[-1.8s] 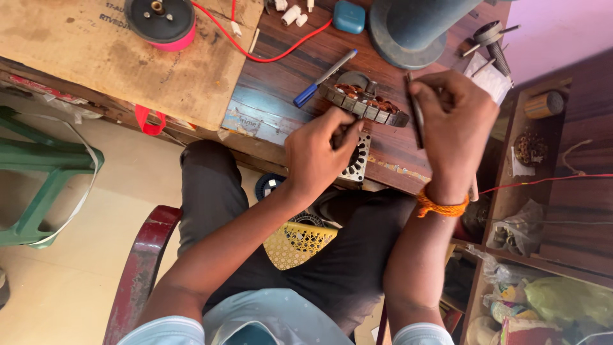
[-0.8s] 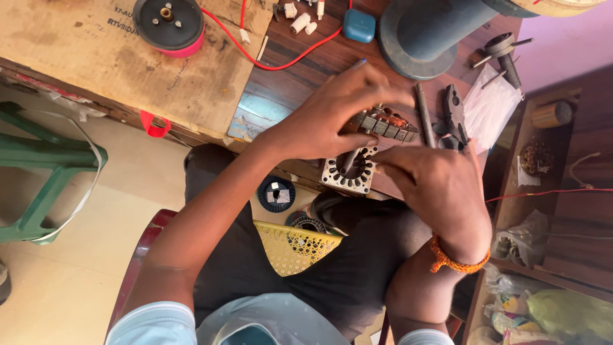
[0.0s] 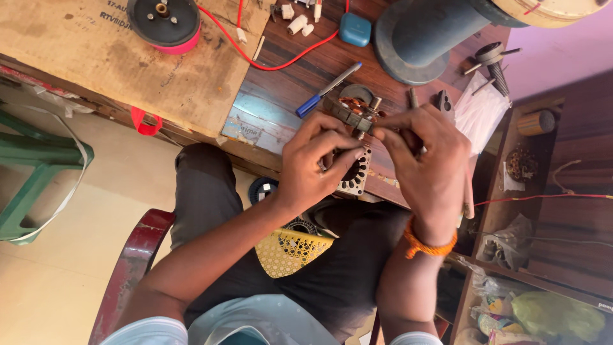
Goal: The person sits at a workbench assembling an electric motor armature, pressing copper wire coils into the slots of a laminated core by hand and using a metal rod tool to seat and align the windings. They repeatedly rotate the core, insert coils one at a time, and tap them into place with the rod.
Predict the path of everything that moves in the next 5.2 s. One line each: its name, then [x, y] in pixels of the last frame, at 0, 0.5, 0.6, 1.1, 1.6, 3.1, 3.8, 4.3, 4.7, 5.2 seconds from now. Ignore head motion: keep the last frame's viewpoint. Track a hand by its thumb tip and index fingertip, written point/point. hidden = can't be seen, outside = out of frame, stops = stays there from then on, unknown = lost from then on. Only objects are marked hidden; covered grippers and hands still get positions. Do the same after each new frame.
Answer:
round copper-wound motor core on shaft: [356, 114] [371, 113] [376, 115] [402, 130] [384, 121] [379, 112] [385, 120] [389, 119] [378, 112] [372, 111]
left hand: [360, 150]/[355, 145] [369, 146]/[360, 143] [375, 139]/[366, 136] [382, 133]/[426, 110] [381, 139]/[407, 112] [366, 130]/[365, 129] [386, 143]/[414, 106] [367, 143]/[399, 137] [362, 165]/[367, 149] [373, 142]/[373, 145]
right hand: [378, 130]/[384, 121] [403, 107]/[405, 100] [411, 101]/[413, 96] [434, 95]/[441, 94] [388, 159]/[392, 145] [435, 96]/[440, 94] [397, 155]/[396, 141] [380, 186]/[378, 175] [403, 154]/[403, 141] [401, 103]/[401, 95]

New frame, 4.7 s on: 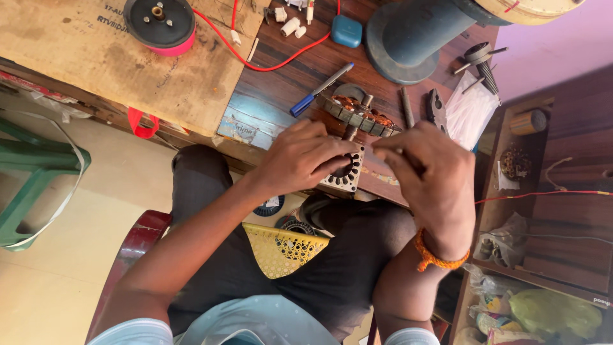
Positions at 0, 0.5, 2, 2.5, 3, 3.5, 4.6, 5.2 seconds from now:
left hand: [347, 164]/[351, 148] [355, 141]/[356, 145] [362, 140]/[386, 61] [365, 149]/[384, 112] [343, 162]/[354, 154] [357, 154]/[360, 151] [353, 147]/[393, 142] [364, 141]/[384, 112]
right hand: [381, 152]/[381, 141] [380, 105]/[380, 98] [397, 139]/[401, 132] [371, 168]/[365, 157] [359, 186]/[356, 175] [385, 109]/[387, 99] [435, 95]/[437, 93] [396, 158]/[391, 154]

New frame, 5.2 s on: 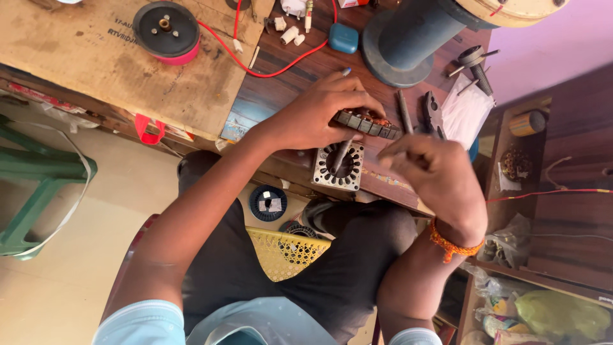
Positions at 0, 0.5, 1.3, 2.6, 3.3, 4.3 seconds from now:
round copper-wound motor core on shaft: [364, 122] [366, 120] [350, 117] [368, 127] stops
left hand: [360, 144]/[378, 116] [348, 156]/[373, 150] [353, 149]/[353, 143] [359, 142]/[377, 113] stops
right hand: [391, 160]/[386, 156] [368, 179]/[374, 170] [369, 111]/[376, 104] [405, 129]/[403, 133] [375, 162]/[380, 156] [407, 151]/[410, 139]

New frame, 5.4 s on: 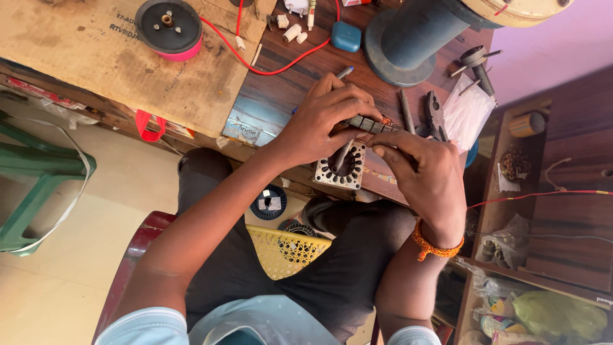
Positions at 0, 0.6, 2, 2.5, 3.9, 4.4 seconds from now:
round copper-wound motor core on shaft: [367, 124] [370, 120] [383, 130] [368, 127] [355, 113] [356, 113]
left hand: [364, 136]/[378, 116] [350, 150]/[370, 140] [372, 133]/[409, 112] [364, 144]/[385, 114] [366, 147]/[367, 134] [359, 145]/[355, 138]
right hand: [377, 148]/[375, 137] [364, 172]/[363, 162] [424, 106]/[427, 107] [379, 152]/[384, 147] [377, 131]/[385, 126] [389, 143]/[396, 123]

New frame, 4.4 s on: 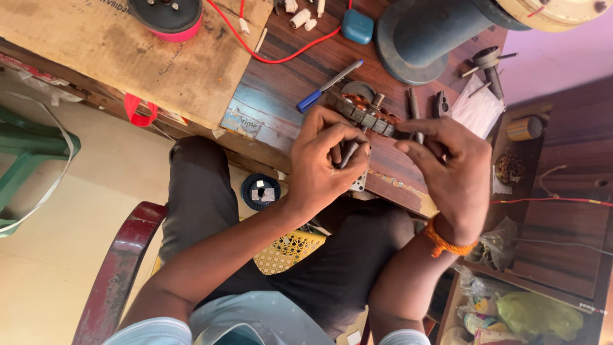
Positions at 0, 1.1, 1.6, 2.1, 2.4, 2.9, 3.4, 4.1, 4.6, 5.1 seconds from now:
round copper-wound motor core on shaft: [365, 113] hidden [375, 120] [372, 116] [365, 113] [368, 114] [394, 129] [385, 126] [372, 116] [366, 111]
left hand: [366, 147]/[363, 139] [383, 128]/[422, 114] [374, 138]/[409, 89] [363, 163]/[371, 154] [364, 154]/[357, 146] [363, 135]/[355, 132] [381, 123]/[428, 108] [369, 132]/[402, 110] [365, 157]/[363, 146] [367, 140]/[358, 137]
right hand: [397, 146]/[406, 126] [427, 95]/[428, 95] [395, 144]/[402, 138] [358, 196]/[362, 177] [390, 139]/[396, 130] [400, 100]/[399, 97] [427, 109]/[430, 109] [381, 157]/[380, 148] [382, 165]/[382, 154] [396, 105]/[398, 101]

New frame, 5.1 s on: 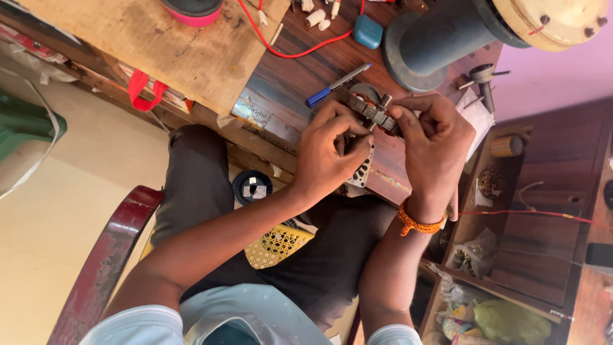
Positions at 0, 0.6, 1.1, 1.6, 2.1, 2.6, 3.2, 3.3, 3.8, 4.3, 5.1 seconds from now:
round copper-wound motor core on shaft: [371, 111] [372, 108] [381, 120] [383, 127] [386, 121] [377, 114] [366, 115] [366, 116] [368, 123] [383, 132] [378, 124]
left hand: [369, 139]/[361, 135] [370, 151]/[403, 137] [370, 128]/[410, 89] [371, 145]/[403, 120] [369, 152]/[398, 140] [367, 155]/[361, 147] [360, 143]/[351, 141] [359, 142]/[352, 139] [358, 143]/[350, 139] [366, 137]/[400, 122] [362, 154]/[388, 148]
right hand: [398, 108]/[401, 104] [422, 106]/[425, 107] [408, 128]/[411, 127] [408, 139]/[412, 138] [379, 171]/[390, 169] [402, 142]/[407, 136] [389, 103]/[396, 103] [388, 102]/[394, 103] [401, 105]/[403, 104] [428, 121]/[432, 121] [364, 176]/[370, 169]

